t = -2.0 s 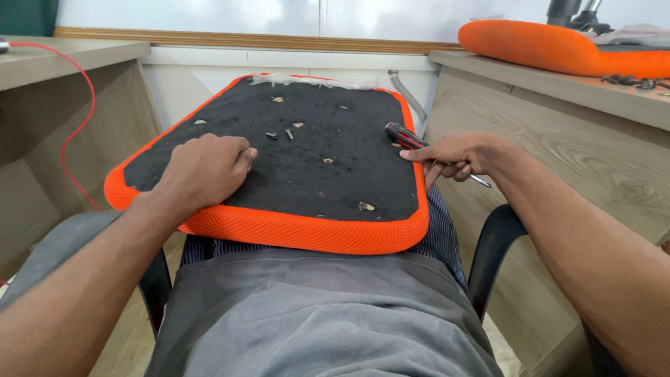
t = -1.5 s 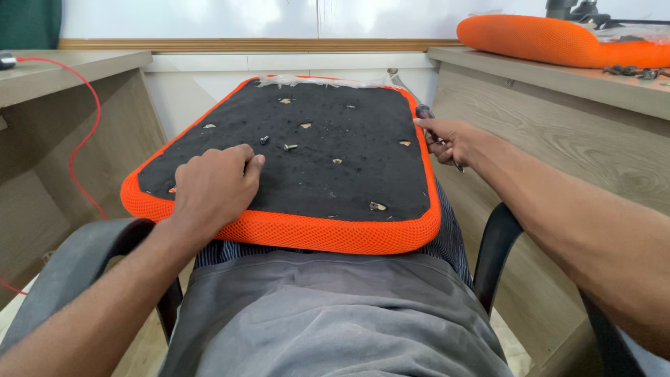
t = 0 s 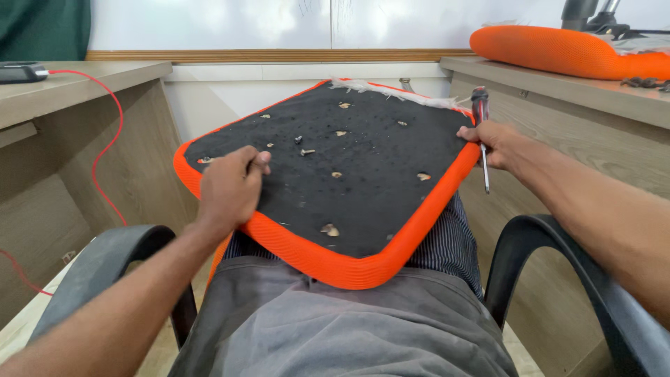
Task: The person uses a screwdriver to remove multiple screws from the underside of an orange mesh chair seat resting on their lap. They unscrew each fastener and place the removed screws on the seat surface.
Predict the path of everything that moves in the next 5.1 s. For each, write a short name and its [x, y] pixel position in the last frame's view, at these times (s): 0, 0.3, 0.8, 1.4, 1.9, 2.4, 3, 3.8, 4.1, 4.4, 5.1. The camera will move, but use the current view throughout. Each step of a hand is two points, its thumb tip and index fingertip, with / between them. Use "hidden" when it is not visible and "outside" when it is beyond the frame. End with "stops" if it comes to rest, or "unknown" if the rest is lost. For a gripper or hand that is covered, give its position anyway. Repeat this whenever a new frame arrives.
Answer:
orange mesh chair seat with black underside: [330, 168] [330, 174] [325, 175] [317, 190] stops
red and black screwdriver: [482, 128] [493, 153] [480, 129] [488, 156] [406, 161] [399, 162] [399, 163] [404, 107] [412, 109] stops
small dark metal screw: hidden hidden hidden hidden hidden [349, 184] [368, 218] [371, 210] stops
left hand: [265, 152]/[262, 168] [236, 144]/[232, 161] [249, 151]/[245, 170] [251, 154]/[245, 160] [355, 190]/[340, 183] [362, 202]/[357, 200] [362, 213]/[371, 213] [368, 224]/[372, 213] [372, 221]/[371, 212] stops
right hand: [462, 131]/[461, 132] [475, 159]/[472, 163] [462, 135]/[463, 138] [475, 173]/[486, 177] [391, 168]/[405, 164] [388, 170]/[403, 167] [391, 169]/[406, 169] [394, 98]/[386, 105] [398, 99]/[393, 99] [401, 96]/[396, 95] [395, 104]/[392, 99]

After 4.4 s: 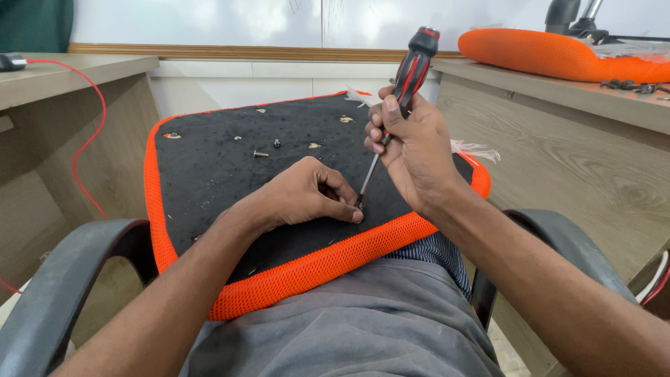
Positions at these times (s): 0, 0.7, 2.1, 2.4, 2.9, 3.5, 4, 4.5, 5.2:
red and black screwdriver: [400, 108] [400, 109] [384, 108] [375, 106] [372, 106] [372, 106] [375, 107] [368, 108] [430, 185]
left hand: [358, 221]/[356, 215] [356, 217]/[354, 212] [355, 217]/[352, 216] [355, 218]/[347, 219] [354, 218]/[337, 219] [355, 219]/[338, 218] [355, 218]/[342, 219] [355, 219]/[338, 221] [356, 218]/[352, 214]
right hand: [388, 96]/[383, 94] [382, 103]/[379, 99] [369, 128]/[366, 110] [370, 128]/[356, 102] [372, 123]/[354, 103] [365, 134]/[355, 111] [369, 131]/[354, 111] [357, 131]/[358, 117] [365, 131]/[347, 135]

